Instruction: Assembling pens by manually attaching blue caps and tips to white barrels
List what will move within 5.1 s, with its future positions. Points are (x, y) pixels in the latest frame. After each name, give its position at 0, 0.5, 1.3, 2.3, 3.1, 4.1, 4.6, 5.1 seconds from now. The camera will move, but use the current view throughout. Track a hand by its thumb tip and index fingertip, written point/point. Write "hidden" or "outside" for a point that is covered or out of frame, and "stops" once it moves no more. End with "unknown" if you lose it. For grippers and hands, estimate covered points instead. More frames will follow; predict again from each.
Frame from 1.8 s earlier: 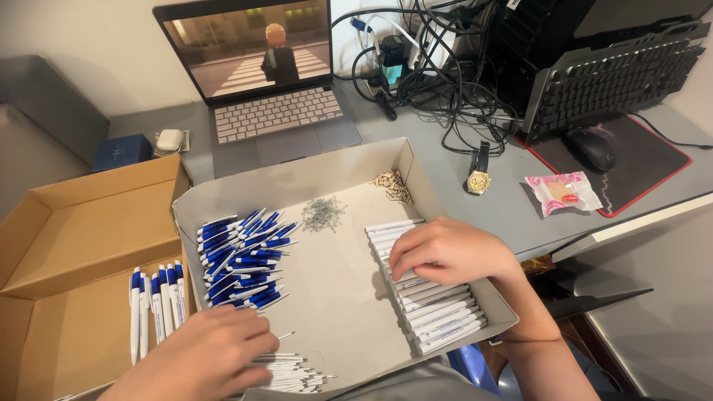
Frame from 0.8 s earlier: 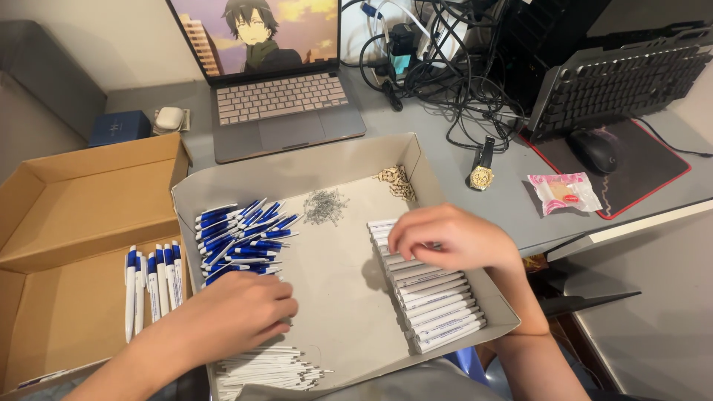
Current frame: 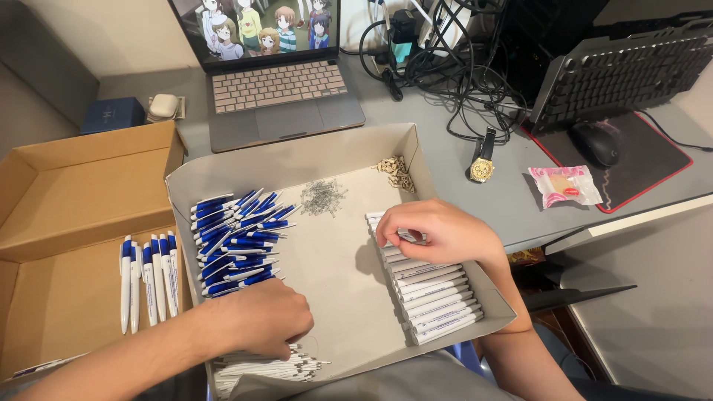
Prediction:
thin white ink refill: hidden hidden (303, 317) (310, 195) hidden hidden hidden hidden
left hand: (277, 343)/(277, 340) (277, 335)/(271, 341) (311, 315)/(301, 318) (298, 194)/(306, 191) (307, 206)/(307, 191) (311, 203)/(309, 197) (313, 194)/(305, 198) (313, 190)/(303, 197)
right hand: (405, 238)/(403, 245) (405, 240)/(403, 247) (407, 241)/(407, 247) (389, 249)/(395, 251) (385, 253)/(397, 254) (389, 249)/(395, 253) stops

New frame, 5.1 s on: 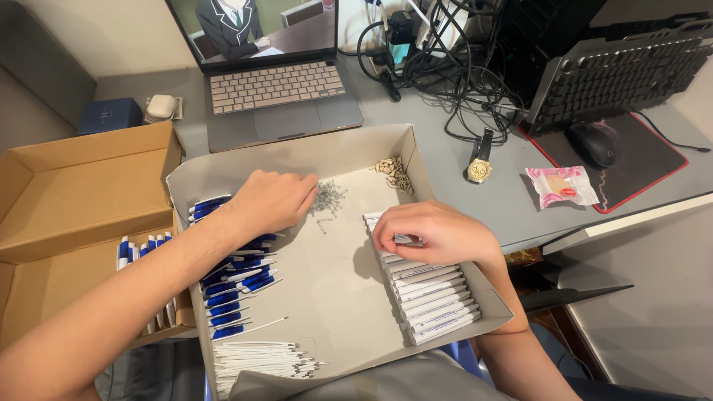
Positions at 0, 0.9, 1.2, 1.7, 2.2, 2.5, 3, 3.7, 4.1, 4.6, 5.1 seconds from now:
thin white ink refill: hidden hidden (312, 184) (312, 184) hidden hidden hidden hidden (313, 178) (353, 228) (368, 238)
left hand: (311, 190)/(301, 197) (307, 190)/(311, 185) (308, 189)/(307, 187) (305, 190)/(304, 187) (314, 231)/(295, 225) (311, 232)/(299, 226) (310, 228)/(306, 217) (306, 219)/(302, 218) (314, 205)/(312, 200) (348, 240)/(342, 240) (356, 248)/(360, 248)

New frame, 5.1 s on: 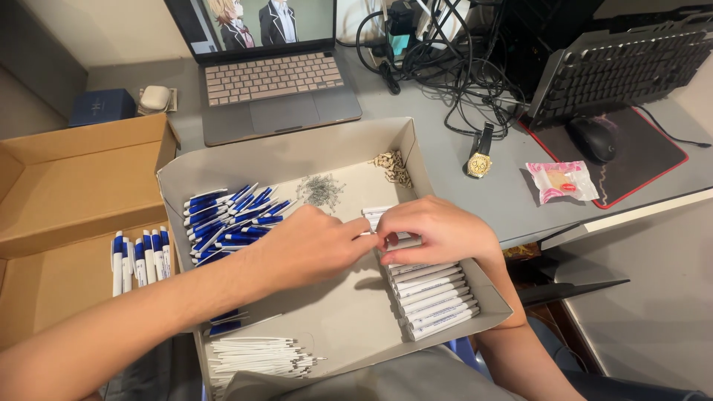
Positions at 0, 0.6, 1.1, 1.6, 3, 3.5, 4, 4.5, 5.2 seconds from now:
thin white ink refill: (367, 234) (367, 237) hidden hidden (350, 249) (348, 248) (345, 246) stops
left hand: (355, 244)/(358, 244) (357, 246)/(359, 250) (364, 258)/(374, 242) (324, 240)/(352, 232) (334, 259)/(332, 259) (333, 258)/(340, 250) (331, 255)/(341, 241) (332, 254)/(337, 247) (330, 256)/(335, 246)
right hand: (380, 255)/(384, 247) (383, 247)/(391, 249) (387, 244)/(397, 249) (391, 236)/(394, 243) (364, 247)/(368, 254) (363, 243)/(367, 249) stops

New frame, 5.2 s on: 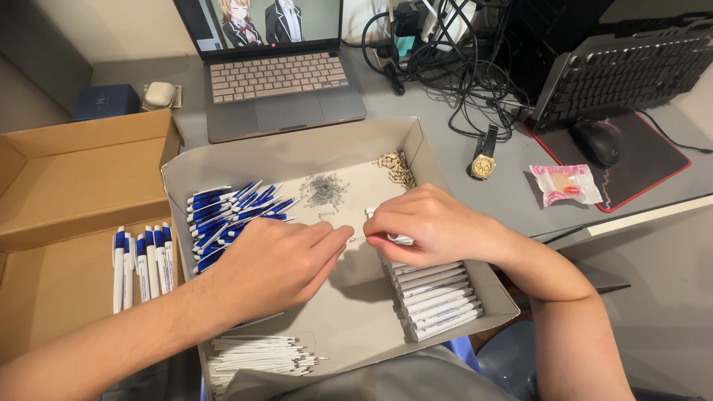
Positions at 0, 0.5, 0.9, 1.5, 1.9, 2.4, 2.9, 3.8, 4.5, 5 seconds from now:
white pen barrel: hidden hidden hidden (385, 210) (385, 210) (375, 211) (375, 210) (363, 200) (364, 230) (360, 230)
thin white ink refill: (349, 241) (348, 240) (351, 243) (335, 235) (329, 238) (320, 241) (323, 241) hidden (333, 225) (330, 226)
small metal spring: (360, 239) (359, 239) (355, 243) (340, 236) (332, 240) (326, 241) (328, 241) (328, 219) (338, 224) (336, 225)
left hand: (338, 250)/(342, 240) (335, 247)/(334, 246) (342, 252)/(337, 250) (317, 246)/(325, 239) (313, 248)/(310, 250) (308, 246)/(301, 250) (310, 245)/(301, 252) (303, 225)/(306, 230) (317, 229)/(319, 221) (313, 228)/(313, 225)
right hand: (370, 237)/(373, 242) (371, 236)/(375, 242) (360, 241)/(366, 245) (396, 167)/(376, 175) (380, 205)/(376, 207) (382, 213)/(377, 206) (384, 209)/(380, 204) (368, 193)/(354, 195) (367, 227)/(352, 222) (364, 229)/(352, 224)

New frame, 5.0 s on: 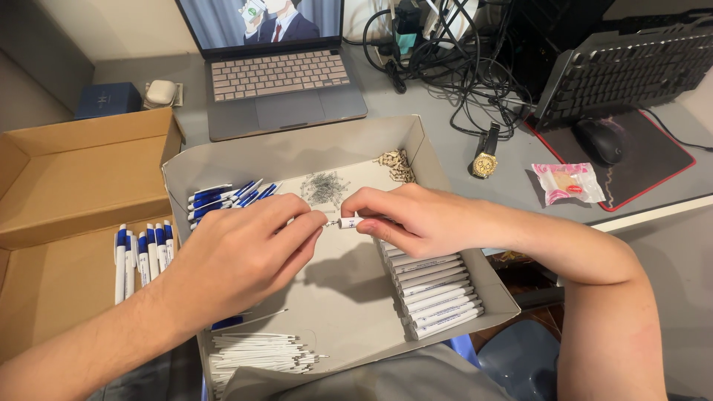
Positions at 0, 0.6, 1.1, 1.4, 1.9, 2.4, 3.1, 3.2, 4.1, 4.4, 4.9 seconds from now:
white pen barrel: (351, 223) (352, 228) (352, 234) (358, 241) (362, 250) (353, 253) (350, 255) (350, 256) stops
left hand: (312, 225)/(312, 222) (314, 229)/(318, 221) (328, 240)/(330, 228) (329, 244)/(327, 242) (331, 239)/(313, 249) (330, 246)/(309, 252) (333, 253)/(305, 260) (334, 256)/(305, 261) (334, 256)/(306, 266) (332, 259)/(308, 266) (333, 260)/(312, 263)
right hand: (363, 227)/(351, 221) (362, 230)/(351, 224) (357, 238)/(344, 232) (356, 250)/(345, 238) (382, 184)/(350, 190) (393, 166)/(369, 159) (396, 151)/(397, 161) (393, 153)/(398, 161) (404, 164)/(404, 170) (405, 163)/(405, 172) (387, 167)/(393, 165)

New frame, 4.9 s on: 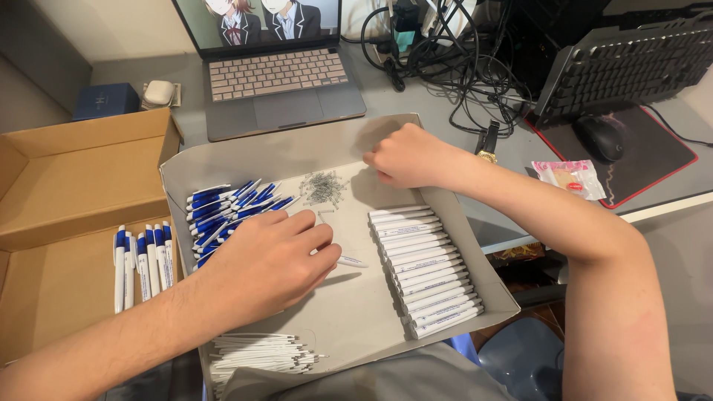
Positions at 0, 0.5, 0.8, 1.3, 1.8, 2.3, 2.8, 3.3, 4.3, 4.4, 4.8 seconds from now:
white pen barrel: (350, 261) (344, 258) (341, 260) (340, 249) (339, 239) hidden hidden hidden hidden hidden (336, 240)
small cream plastic pen piece: hidden (344, 197) (352, 220) (353, 244) (341, 236) hidden hidden hidden hidden hidden (338, 239)
left hand: (332, 259)/(312, 263) (338, 257)/(305, 266) (310, 247)/(313, 261) (328, 249)/(318, 257) (338, 244)/(338, 243) (338, 248)/(340, 247) (338, 251)/(338, 253) (336, 252)/(334, 253) stops
right hand: (387, 166)/(393, 163) (352, 200)/(345, 200) (359, 225)/(350, 225) (355, 238)/(349, 245) (350, 228)/(355, 228) (351, 235)/(351, 242) (349, 233)/(352, 244) (348, 234)/(355, 244) (348, 232)/(351, 240) stops

